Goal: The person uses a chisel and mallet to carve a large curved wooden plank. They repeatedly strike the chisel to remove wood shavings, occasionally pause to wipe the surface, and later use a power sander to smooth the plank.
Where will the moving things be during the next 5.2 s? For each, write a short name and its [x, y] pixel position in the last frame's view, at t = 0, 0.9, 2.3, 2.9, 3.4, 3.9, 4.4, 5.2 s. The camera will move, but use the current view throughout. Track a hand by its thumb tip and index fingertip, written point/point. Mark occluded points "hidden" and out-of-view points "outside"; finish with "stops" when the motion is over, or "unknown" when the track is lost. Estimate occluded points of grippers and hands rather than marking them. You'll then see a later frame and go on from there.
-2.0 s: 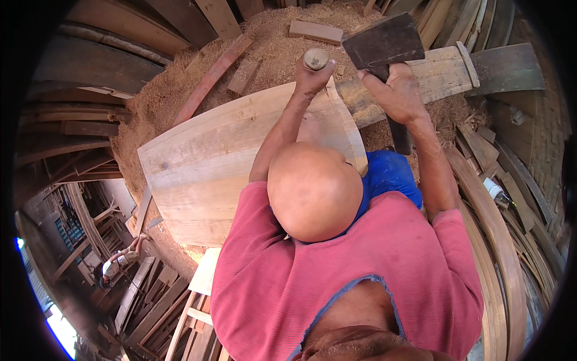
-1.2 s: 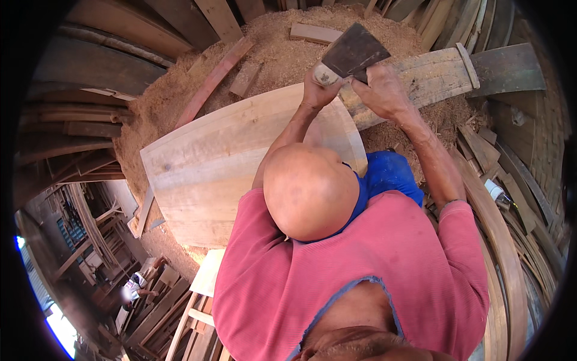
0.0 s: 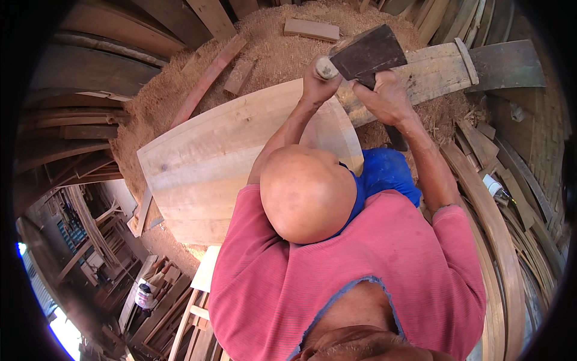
wooden-handled chisel: [325, 69] [343, 63] [363, 76] [337, 62] [323, 62] [321, 69] [325, 90] [317, 70]
dark wooden mallet: [371, 65] [454, 88] [404, 82] [409, 94] [440, 81] [462, 69] [349, 75] [468, 65]
left hand: [343, 71]/[337, 60] [363, 58]/[361, 53] [380, 85]/[378, 73] [350, 67]/[345, 63] [341, 66]/[332, 61] [339, 71]/[331, 67] [343, 86]/[338, 67] [335, 71]/[327, 70]
right hand: [356, 83]/[359, 75] [438, 80]/[439, 78] [392, 84]/[397, 94] [393, 92]/[394, 97] [418, 80]/[418, 77] [436, 65]/[436, 53] [347, 85]/[359, 84] [443, 46]/[444, 33]

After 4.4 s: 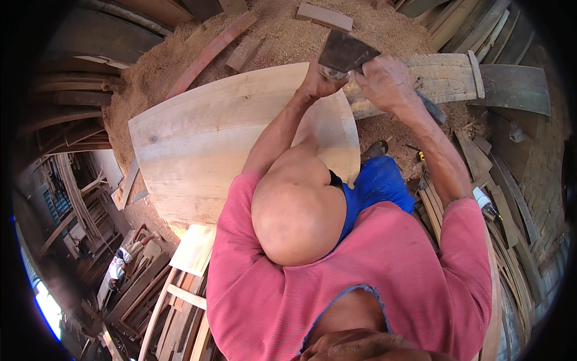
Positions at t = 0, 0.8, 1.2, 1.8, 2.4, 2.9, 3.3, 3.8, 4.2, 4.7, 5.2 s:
wooden-handled chisel: [332, 73] [326, 52] [331, 56] [327, 60] [335, 47] [366, 49] [357, 55] [372, 58] [372, 60] [355, 54] [374, 61]
dark wooden mallet: [361, 61] [492, 73] [485, 69] [441, 49] [445, 55] [471, 90] [474, 99] [477, 92] [416, 67] [450, 72] [417, 69]
left hand: [351, 72]/[348, 53] [345, 56]/[336, 54] [350, 60]/[341, 57] [345, 66]/[339, 56] [355, 52]/[346, 48] [384, 49]/[381, 41] [376, 52]/[375, 46] [384, 69]/[381, 57] [384, 67]/[385, 58] [376, 52]/[375, 48] [384, 69]/[385, 62]
right hand: [357, 71]/[369, 72] [471, 49]/[473, 37] [469, 46]/[468, 34] [386, 49]/[393, 42] [409, 51]/[412, 55] [447, 80]/[449, 76] [458, 84]/[462, 82] [473, 70]/[477, 69] [406, 68]/[412, 77] [436, 62]/[433, 69] [404, 69]/[409, 74]

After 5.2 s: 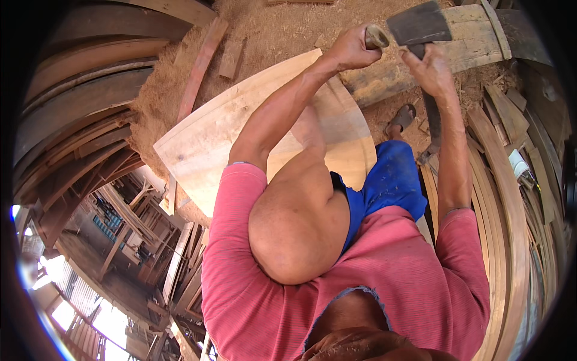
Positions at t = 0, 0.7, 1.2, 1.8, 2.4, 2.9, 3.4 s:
wooden-handled chisel: [366, 43] [335, 31] [307, 47] [305, 54] [313, 78] [301, 56] [310, 70]
dark wooden mallet: [421, 43] [414, 60] [443, 67] [480, 103] [335, 74] [405, 70] [345, 65]
left hand: [380, 51]/[381, 40] [361, 37]/[351, 28] [331, 47]/[321, 44] [328, 56]/[315, 51] [332, 74]/[326, 59] [323, 56]/[314, 54] [339, 71]/[327, 61]
right hand: [404, 48]/[414, 50] [395, 63]/[400, 74] [410, 69]/[411, 65] [428, 87]/[434, 61] [335, 89]/[354, 76] [348, 86]/[360, 80] [352, 80]/[359, 71]

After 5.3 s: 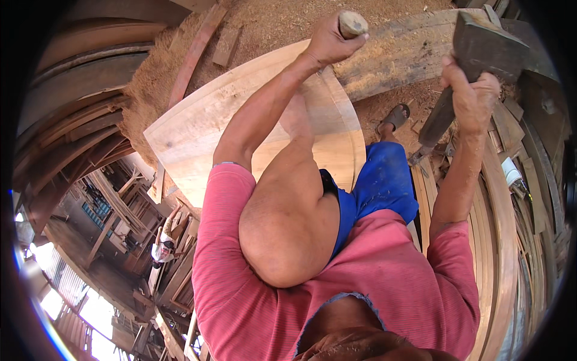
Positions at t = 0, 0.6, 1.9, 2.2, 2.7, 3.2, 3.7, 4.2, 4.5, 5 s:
wooden-handled chisel: [349, 29] [365, 37] [301, 41] [300, 48] [298, 60] [298, 46] [300, 51] [297, 48] [298, 52] [302, 67]
dark wooden mallet: [476, 67] [440, 42] [458, 62] [488, 91] [322, 41] [451, 74] [492, 134] [489, 134] [500, 150] [337, 16]
left hand: [369, 39]/[359, 27] [380, 48]/[377, 36] [323, 46]/[313, 41] [323, 52]/[312, 47] [319, 56]/[309, 51] [320, 46]/[310, 44] [321, 50]/[311, 50] [320, 48]/[311, 46] [320, 52]/[310, 52] [325, 69]/[313, 63]
right hand: [445, 58]/[444, 67] [410, 42]/[418, 50] [411, 57]/[418, 53] [434, 65]/[442, 45] [322, 69]/[342, 58] [382, 68]/[393, 58] [447, 86]/[456, 60] [460, 82]/[469, 59] [479, 87]/[484, 54] [301, 60]/[335, 35]

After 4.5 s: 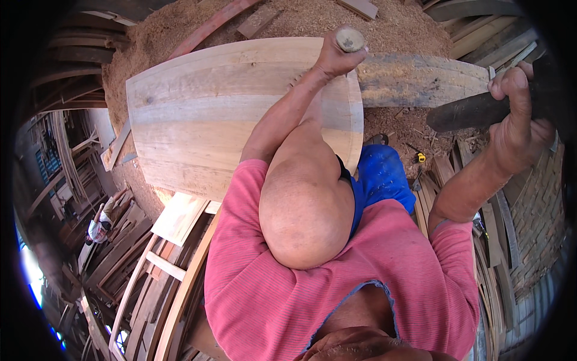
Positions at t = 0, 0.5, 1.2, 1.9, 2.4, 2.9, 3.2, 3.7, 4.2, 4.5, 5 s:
wooden-handled chisel: [349, 42] [346, 55] [346, 33] [385, 49] [387, 54] [382, 60] [385, 58] [395, 54] [353, 25] [354, 30] [352, 35]
dark wooden mallet: [523, 101] [437, 23] [428, 63] [484, 114] [482, 109] [446, 89] [434, 84] [434, 85] [462, 61] [514, 84] [519, 99]
left hand: [368, 49]/[359, 46] [364, 64]/[356, 56] [368, 37]/[360, 33] [407, 58]/[404, 51] [406, 65]/[405, 55] [405, 71]/[403, 57] [409, 71]/[406, 55] [406, 67]/[402, 52] [371, 37]/[363, 29] [371, 42]/[365, 32] [370, 45]/[361, 38]
right hand: [515, 73]/[518, 62] [406, 33]/[421, 33] [401, 68]/[405, 68] [470, 99]/[470, 100] [470, 89]/[465, 99] [430, 78]/[429, 88] [421, 79]/[423, 91] [420, 83]/[422, 94] [444, 57]/[438, 68] [501, 69]/[497, 53] [525, 83]/[517, 58]

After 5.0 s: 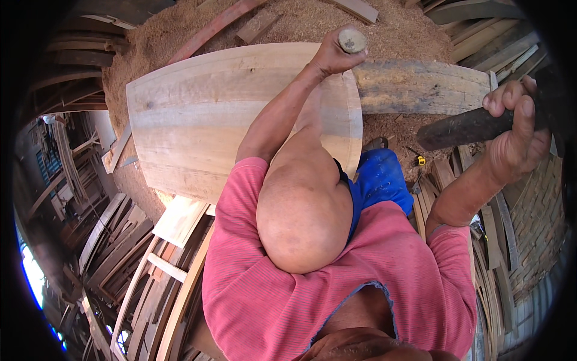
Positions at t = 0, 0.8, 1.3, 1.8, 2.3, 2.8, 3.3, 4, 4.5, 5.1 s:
wooden-handled chisel: [351, 42] [340, 60] [347, 49] [339, 56] [351, 54] [349, 71] [342, 80] [403, 110] [429, 144] [422, 154]
dark wooden mallet: [518, 117] [367, 36] [527, 98] [385, 50] [502, 89] [395, 54] [375, 74] [413, 86] [442, 127] [430, 126]
left hand: [369, 53]/[360, 46] [359, 61]/[357, 46] [365, 59]/[357, 53] [359, 61]/[351, 51] [368, 62]/[361, 58] [365, 77]/[359, 69] [361, 80]/[354, 69] [400, 108]/[423, 104] [256, 185]/[244, 201] [295, 182]/[287, 184]
right hand: [525, 102]/[519, 74] [363, 59]/[369, 49] [499, 74]/[504, 64] [377, 74]/[380, 63] [463, 75]/[467, 75] [391, 76]/[399, 71] [377, 94]/[384, 81] [411, 70]/[400, 63] [430, 130]/[430, 124] [419, 134]/[419, 130]

